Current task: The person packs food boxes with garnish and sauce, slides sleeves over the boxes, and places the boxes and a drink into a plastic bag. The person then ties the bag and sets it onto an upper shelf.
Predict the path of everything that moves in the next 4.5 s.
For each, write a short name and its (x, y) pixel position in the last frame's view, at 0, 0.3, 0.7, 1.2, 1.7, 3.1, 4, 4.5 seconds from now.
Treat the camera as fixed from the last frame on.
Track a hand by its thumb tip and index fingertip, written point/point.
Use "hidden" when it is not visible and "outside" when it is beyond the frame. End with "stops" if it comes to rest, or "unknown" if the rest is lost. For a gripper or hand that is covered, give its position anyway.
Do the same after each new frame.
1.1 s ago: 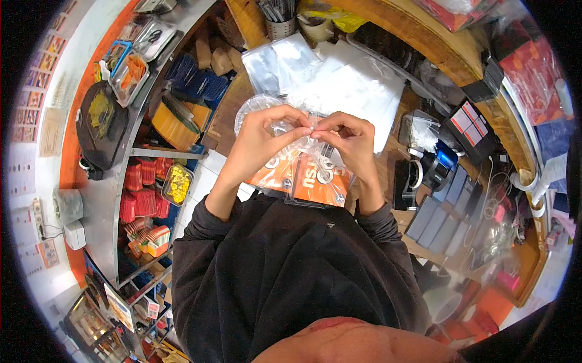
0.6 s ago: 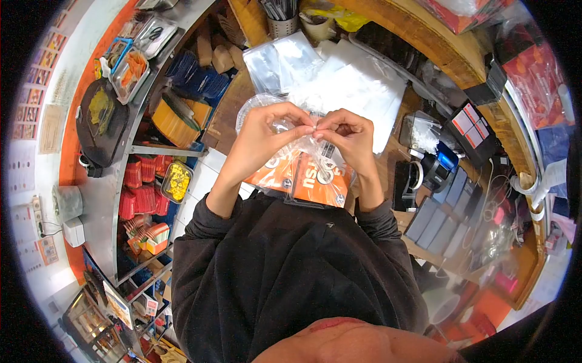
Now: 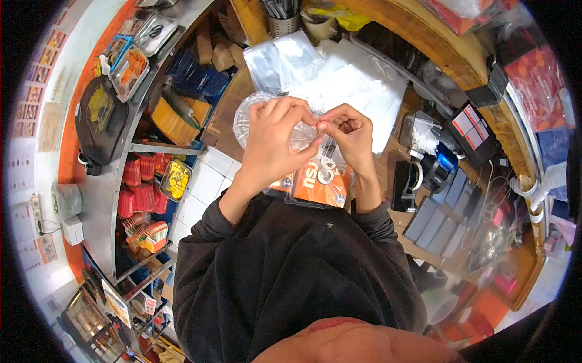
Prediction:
clear plastic bag with orange food boxes and drink cup: (303, 166) (304, 165) (305, 164) (303, 164) (301, 162) (309, 168) (301, 157) (298, 150)
left hand: (316, 138)/(310, 124) (316, 135)/(309, 124) (315, 130)/(309, 125) (311, 125)/(304, 120) (312, 124)/(307, 118) (312, 132)/(310, 121) (283, 153)/(251, 98) (272, 175)/(226, 139)
right hand: (317, 126)/(321, 119) (317, 123)/(323, 116) (321, 124)/(324, 116) (310, 129)/(315, 119) (314, 129)/(316, 121) (335, 100)/(337, 96) (302, 146)/(311, 131) (366, 161)/(383, 134)

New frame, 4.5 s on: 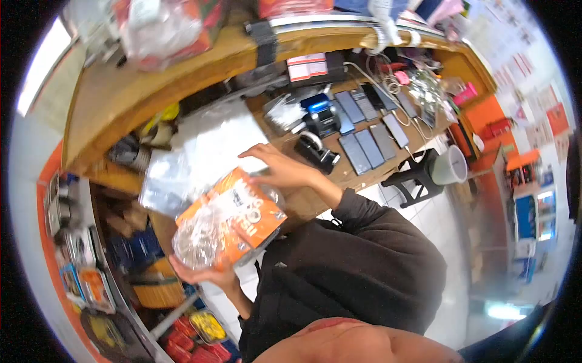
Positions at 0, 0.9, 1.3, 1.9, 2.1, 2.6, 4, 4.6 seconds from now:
white paper receipt: (377, 34) (404, 45) (373, 122) (361, 170) (359, 169) (350, 201) (225, 262) (106, 59)
left hand: (218, 252)/(176, 262) (354, 174)/(340, 166) (359, 135)/(351, 135) (341, 171)/(341, 169) (344, 169)/(344, 169) (322, 204)/(319, 202) (203, 251)/(169, 241) unknown
right hand: (255, 181)/(244, 156) (379, 49)/(390, 41) (362, 130)/(356, 113) (352, 163)/(352, 168) (360, 179)/(361, 186) (349, 194)/(342, 199) (199, 218)/(201, 216) unknown

